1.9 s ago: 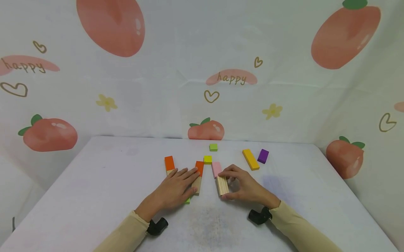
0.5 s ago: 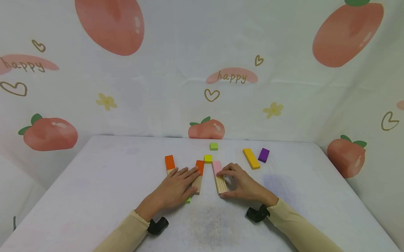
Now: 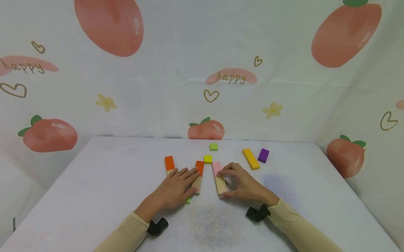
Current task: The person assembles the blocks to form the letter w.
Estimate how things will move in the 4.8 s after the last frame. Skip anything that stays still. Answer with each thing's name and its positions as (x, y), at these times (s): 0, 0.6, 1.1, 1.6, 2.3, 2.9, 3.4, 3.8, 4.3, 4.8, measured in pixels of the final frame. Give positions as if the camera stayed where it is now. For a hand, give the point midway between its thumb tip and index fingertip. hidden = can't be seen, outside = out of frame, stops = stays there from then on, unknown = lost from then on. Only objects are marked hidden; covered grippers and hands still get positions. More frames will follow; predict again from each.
light green square block: (213, 147) (213, 147) (213, 147) (214, 147) (220, 150) (234, 184) (233, 199) stops
right hand: (216, 188) (225, 167) (223, 154) (215, 148) (218, 153) (231, 187) (230, 202) (229, 202) (230, 201) (245, 164)

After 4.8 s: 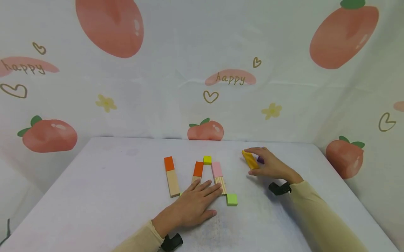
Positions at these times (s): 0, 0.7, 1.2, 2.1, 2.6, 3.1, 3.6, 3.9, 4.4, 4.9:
long yellow block: (251, 160) (250, 158) (247, 168) (245, 176) (241, 182) stops
right hand: (245, 165) (246, 160) (244, 170) (240, 177) (235, 185) (236, 183) (236, 182) (237, 182) (239, 176) (245, 168)

